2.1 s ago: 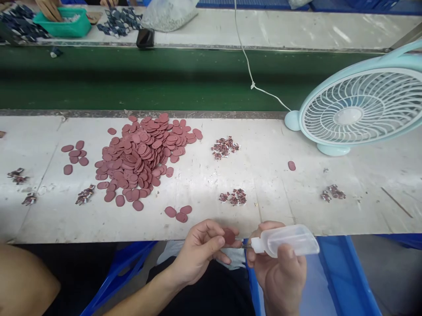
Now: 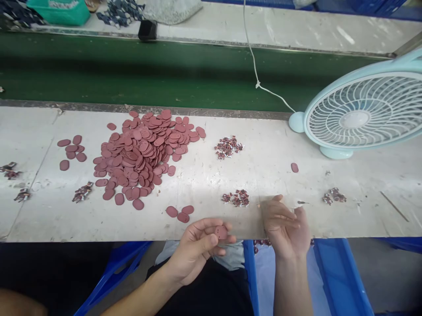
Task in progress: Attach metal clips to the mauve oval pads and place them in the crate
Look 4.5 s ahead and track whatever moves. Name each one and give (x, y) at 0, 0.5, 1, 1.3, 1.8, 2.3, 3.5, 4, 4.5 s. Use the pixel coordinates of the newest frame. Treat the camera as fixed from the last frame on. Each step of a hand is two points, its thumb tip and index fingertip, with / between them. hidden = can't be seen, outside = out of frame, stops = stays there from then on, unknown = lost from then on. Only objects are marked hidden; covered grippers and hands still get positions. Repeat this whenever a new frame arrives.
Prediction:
mauve oval pad: (221, 233) (206, 225) (217, 231) (221, 236) (224, 237) (234, 238) (252, 263) (252, 264) (278, 266)
small metal clip: hidden (251, 200) (240, 243) (228, 235) (229, 233) (241, 233) (254, 265) (254, 267) (279, 266)
left hand: (219, 236)/(221, 224) (203, 225)/(208, 216) (215, 237)/(216, 223) (218, 241)/(216, 232) (221, 242)/(220, 249) (221, 245)/(223, 236) unknown
right hand: (304, 204)/(288, 196) (247, 201)/(252, 196) (238, 245)/(238, 238) (224, 243)/(224, 237) (227, 244)/(228, 238) (241, 239)/(241, 233) (252, 263)/(251, 262) (251, 261)/(250, 258) (308, 261)/(289, 259)

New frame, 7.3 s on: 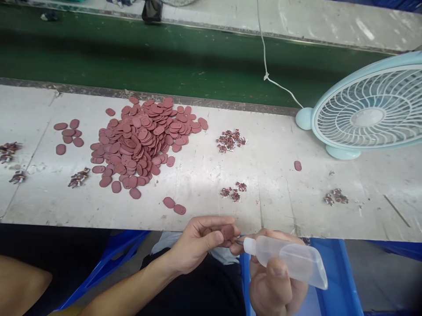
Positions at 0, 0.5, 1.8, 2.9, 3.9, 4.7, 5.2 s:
clear plastic glue bottle: hidden (282, 205) (285, 196) stops
mauve oval pad: (227, 233) (222, 227) (218, 227) (219, 224) (273, 269) (250, 256) (253, 254)
mauve oval pad: (169, 203) (169, 203) (169, 203) (169, 203) (170, 200) (160, 199) (152, 203)
small metal clip: hidden hidden (226, 225) (226, 220) (274, 271) (252, 258) (254, 254)
left hand: (225, 234)/(233, 221) (220, 227)/(228, 217) (216, 230)/(214, 221) (215, 226)/(216, 225) (175, 208)/(174, 197) (163, 199)/(162, 192) (156, 196)/(158, 193)

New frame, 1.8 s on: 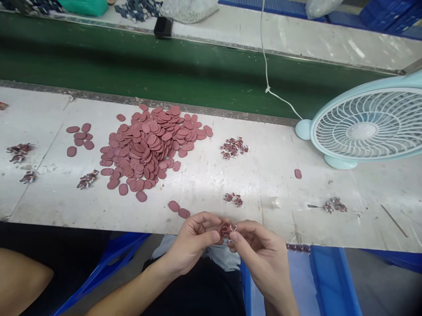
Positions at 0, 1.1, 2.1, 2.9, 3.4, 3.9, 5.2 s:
mauve oval pad: (224, 231) (225, 228) (274, 277) (251, 264) (254, 262) stops
mauve oval pad: (174, 206) (174, 206) (179, 205) (171, 203) (163, 207) (195, 229) (227, 233)
small metal clip: (232, 229) (231, 224) (275, 279) (253, 266) (255, 261) stops
left hand: (222, 234)/(220, 225) (220, 230)/(221, 229) (180, 211)/(180, 200) (170, 203)/(169, 196) (163, 200)/(165, 197) (192, 227)/(192, 219) (220, 231)/(225, 221)
right hand: (230, 234)/(230, 232) (230, 229)/(229, 227) (273, 277)/(272, 278) (249, 263)/(251, 260) (267, 264)/(266, 268) (271, 259)/(268, 264) (321, 234)/(288, 219)

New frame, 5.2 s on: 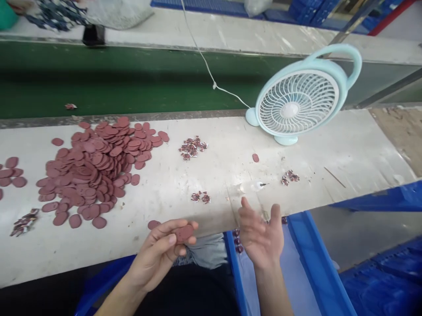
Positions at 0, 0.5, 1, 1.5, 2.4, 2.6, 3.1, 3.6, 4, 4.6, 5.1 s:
clear plastic glue bottle: (249, 188) (240, 201) (216, 213) (210, 211) (226, 198) (252, 181) (250, 172) stops
mauve oval pad: (183, 233) (180, 220) (175, 212) (176, 211) (176, 211) (169, 212) (138, 211) (130, 223) (153, 218) (174, 220) (176, 217)
small metal clip: (71, 106) (71, 106) (71, 106) (71, 106) (71, 106) (71, 106) (71, 106) (170, 88) (148, 196) (174, 216) (174, 210)
left hand: (179, 233)/(185, 222) (177, 221)/(185, 208) (169, 213)/(181, 203) (172, 212)/(182, 203) (171, 213)/(180, 203) (163, 214)/(174, 204) (128, 211)/(143, 203) (120, 223)/(134, 214) (145, 218)/(157, 208) (175, 228)/(176, 211) (174, 223)/(171, 225)
right hand: (276, 207)/(249, 202) (241, 200)/(224, 196) (190, 220)/(194, 200) (194, 212)/(200, 200) (228, 200)/(222, 192) (260, 177)/(250, 172) (177, 129)/(181, 133) (168, 93)/(173, 94) (191, 190)/(181, 188) (184, 222)/(185, 219) (182, 219)/(183, 210)

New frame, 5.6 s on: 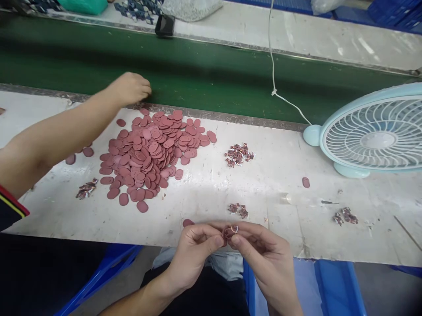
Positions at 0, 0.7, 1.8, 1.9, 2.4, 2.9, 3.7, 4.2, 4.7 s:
mauve oval pad: (228, 233) (226, 233) (285, 272) (292, 282) (263, 267) (261, 265) (277, 268) (262, 265) (259, 264)
mauve oval pad: (188, 223) (188, 223) (186, 227) (183, 228) (194, 239) (199, 233) (212, 244) (203, 233) (205, 230)
small metal clip: (233, 230) (232, 229) (295, 276) (302, 287) (267, 271) (264, 268) (277, 268) (263, 266) (260, 264)
left hand: (224, 237)/(225, 242) (223, 237)/(224, 244) (192, 233)/(193, 222) (193, 232)/(193, 219) (203, 244)/(207, 233) (195, 232)/(201, 220) (209, 242)/(212, 230) (202, 234)/(204, 223) (205, 229)/(206, 220)
right hand: (234, 237)/(232, 227) (232, 236)/(233, 225) (300, 286)/(299, 275) (303, 294)/(302, 284) (263, 265)/(264, 264) (261, 262)/(262, 261) (317, 272)/(302, 277) (254, 265)/(257, 268) (253, 263)/(255, 264)

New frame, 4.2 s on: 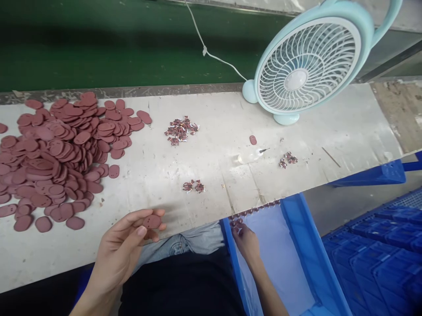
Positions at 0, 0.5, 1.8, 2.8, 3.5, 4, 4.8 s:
clear plastic glue bottle: (247, 156) (247, 156) (247, 156) (246, 159) (219, 203) (221, 206) (236, 191)
mauve oval pad: (239, 225) (237, 224) (238, 223) (227, 245) hidden hidden hidden
small metal clip: (239, 225) (238, 224) (240, 223) (228, 244) hidden hidden hidden
left hand: (146, 224)/(151, 212) (150, 218)/(153, 208) (153, 216)/(155, 208) (156, 223)/(161, 213) (156, 218)/(161, 203) stops
right hand: (233, 227)/(237, 229) (232, 226)/(235, 226) (238, 223)/(241, 222) (257, 149)/(246, 144) (170, 203)/(170, 204) (172, 205)/(178, 196) (210, 193)/(201, 185)

